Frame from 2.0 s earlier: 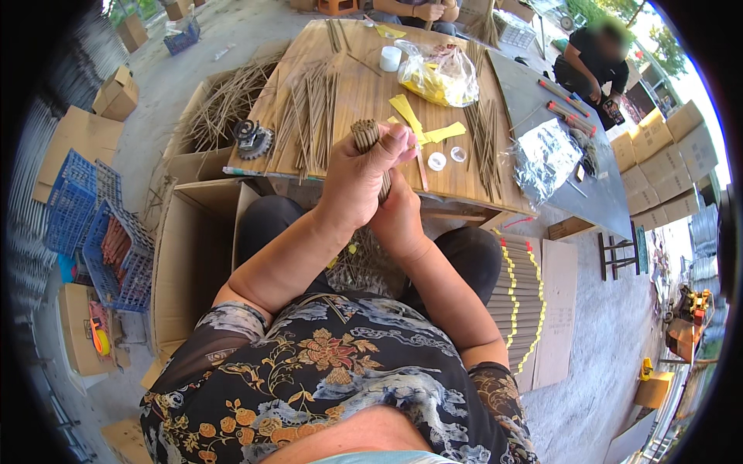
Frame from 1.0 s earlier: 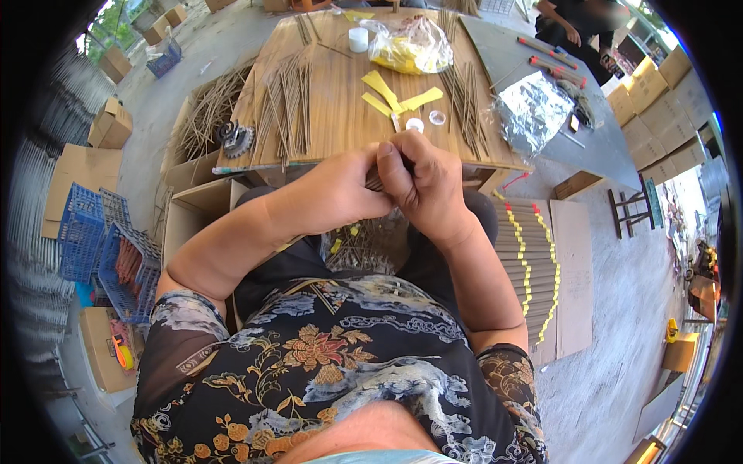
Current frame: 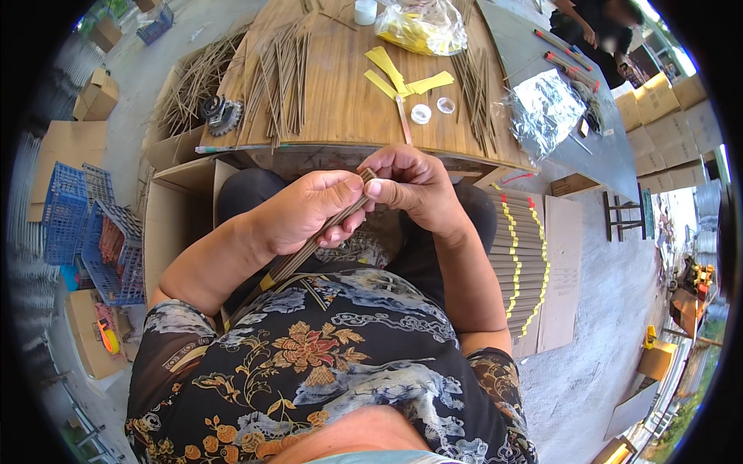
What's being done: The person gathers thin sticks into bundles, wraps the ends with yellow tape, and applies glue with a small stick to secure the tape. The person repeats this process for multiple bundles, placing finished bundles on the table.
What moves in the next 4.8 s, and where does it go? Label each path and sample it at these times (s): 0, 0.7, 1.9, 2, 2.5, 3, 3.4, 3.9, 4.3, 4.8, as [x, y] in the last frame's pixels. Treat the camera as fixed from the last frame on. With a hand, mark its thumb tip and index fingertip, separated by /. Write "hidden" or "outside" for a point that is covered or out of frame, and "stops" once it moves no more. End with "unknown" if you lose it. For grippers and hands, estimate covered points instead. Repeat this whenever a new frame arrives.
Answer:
bundle of thin brown sticks: [311, 240] [264, 193] [271, 201] [271, 202] [271, 202] [259, 226] [263, 241] [272, 238] [278, 232] [294, 227]
yellow tape strip: [378, 82] [374, 79] [383, 31] [376, 38] [382, 80] [307, 150] [310, 161] [313, 165] [315, 161] [328, 167]
left hand: [358, 176]/[365, 206] [293, 138]/[303, 162] [307, 147]/[314, 168] [308, 147]/[314, 168] [306, 143]/[313, 165] [305, 148]/[318, 169] [312, 161]/[332, 178] [298, 151]/[332, 182] [307, 158]/[327, 187] [313, 159]/[337, 183]
right hand: [369, 186]/[364, 173] [378, 87]/[383, 80] [389, 26]/[391, 27] [381, 34]/[383, 34] [387, 64]/[388, 67] [320, 158]/[323, 171] [321, 169]/[329, 189] [326, 172]/[335, 190] [322, 172]/[338, 194] [334, 175]/[348, 186]

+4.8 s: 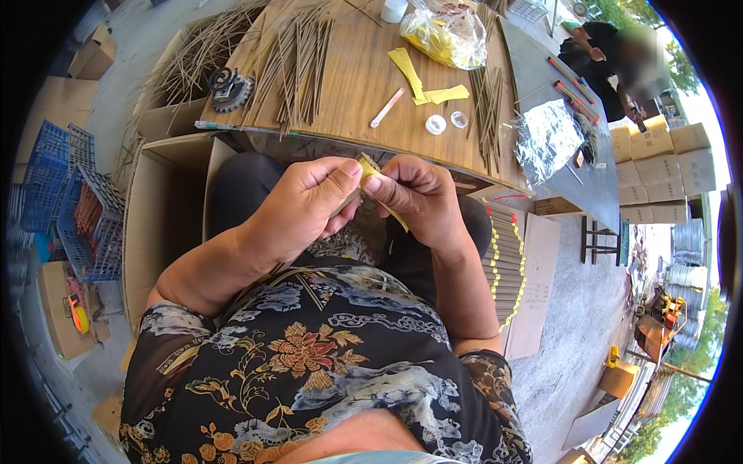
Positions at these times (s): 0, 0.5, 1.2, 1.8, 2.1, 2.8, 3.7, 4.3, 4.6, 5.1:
bundle of thin brown sticks: [319, 230] [344, 221] [357, 249] [354, 262] [354, 266] [354, 261] [351, 242] [338, 250] [347, 256] [410, 252]
yellow tape strip: [370, 174] [371, 168] [384, 198] [381, 210] [393, 221] [400, 246] [394, 205] [386, 210] [393, 223] [426, 246]
left hand: [353, 161]/[370, 189] [374, 188]/[381, 166] [392, 212]/[387, 157] [400, 227]/[405, 194] [400, 233]/[417, 200] [394, 223]/[421, 201] [383, 198]/[385, 192] [372, 198]/[388, 198] [381, 203]/[401, 213] [421, 256]/[429, 239]
right hand: [372, 182]/[378, 193] [382, 195]/[384, 197] [400, 229]/[390, 208] [401, 238]/[397, 226] [407, 237]/[404, 225] [413, 243]/[403, 236] [375, 229]/[399, 221] [386, 227]/[398, 220] [397, 236]/[404, 212] [412, 275]/[434, 225]

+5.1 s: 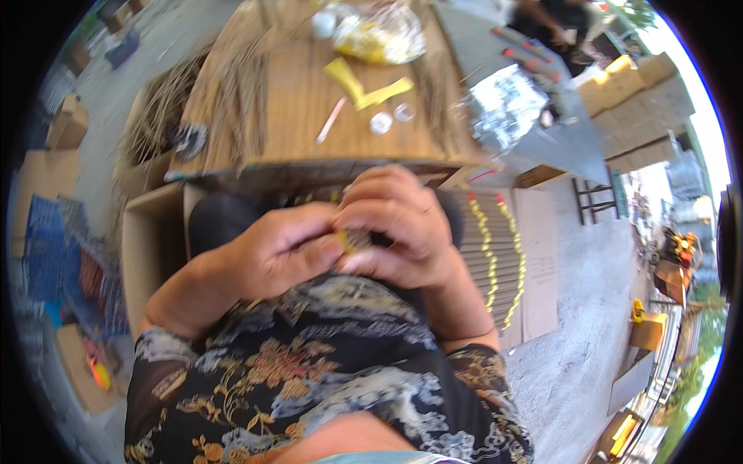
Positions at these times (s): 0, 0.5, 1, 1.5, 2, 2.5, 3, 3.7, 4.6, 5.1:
bundle of thin brown sticks: [331, 249] [319, 243] [294, 226] [302, 219] [317, 189] [304, 182] [259, 130] [236, 137] [276, 142] [274, 146]
yellow tape strip: [345, 240] [368, 196] [343, 174] [348, 175] [345, 168] [333, 149] [257, 72] [229, 88] [283, 98] [281, 103]
small flat glue stick: [331, 119] [331, 119] [331, 119] [331, 119] [331, 119] [331, 119] [331, 119] hidden [389, 128] [387, 127]
left hand: [337, 251]/[356, 234] [357, 190]/[368, 217] [321, 146]/[351, 175] [334, 163]/[360, 170] [333, 161]/[356, 153] [327, 142]/[343, 153] [246, 70]/[271, 78] [220, 86]/[244, 87] [274, 95]/[291, 104] [272, 101]/[286, 106]
right hand: [338, 271]/[343, 218] [362, 226]/[366, 180] [351, 183]/[347, 144] [348, 186]/[346, 146] [346, 175]/[349, 136] [334, 164]/[340, 128] [322, 126]/[328, 124] [332, 114]/[334, 109] [396, 128]/[398, 130] [397, 131]/[392, 132]

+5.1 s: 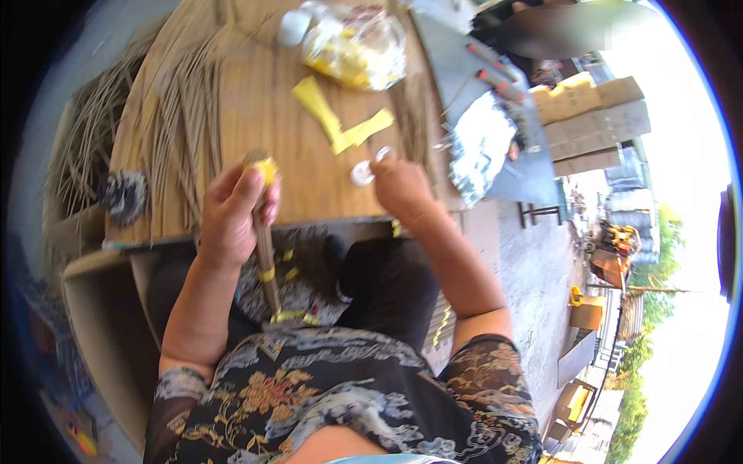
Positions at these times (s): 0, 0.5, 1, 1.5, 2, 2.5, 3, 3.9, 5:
bundle of thin brown sticks: [264, 240] [261, 242] [252, 238] [252, 242] [269, 289] [299, 349] [322, 374] [327, 373] [322, 369]
yellow tape strip: [266, 171] [262, 166] [244, 154] [231, 157] [251, 196] [297, 277] [321, 298] [298, 300] [294, 309]
small flat glue stick: [373, 173] [375, 177] [377, 182] [360, 233] [383, 227] [358, 279] [352, 316] [330, 334] [334, 337]
left hand: [253, 169]/[271, 173] [246, 162]/[268, 168] [227, 156]/[255, 160] [217, 156]/[246, 156] [231, 197]/[269, 195] [267, 279]/[319, 265] [289, 300]/[351, 287] [265, 308]/[321, 289] [256, 317]/[319, 287]
right hand: [383, 178]/[376, 177] [389, 175]/[384, 176] [389, 195]/[390, 192] [375, 242]/[373, 241] [400, 246]/[394, 243] [382, 299]/[377, 286] [365, 331]/[363, 316] [341, 343]/[351, 334] [344, 352]/[339, 334]

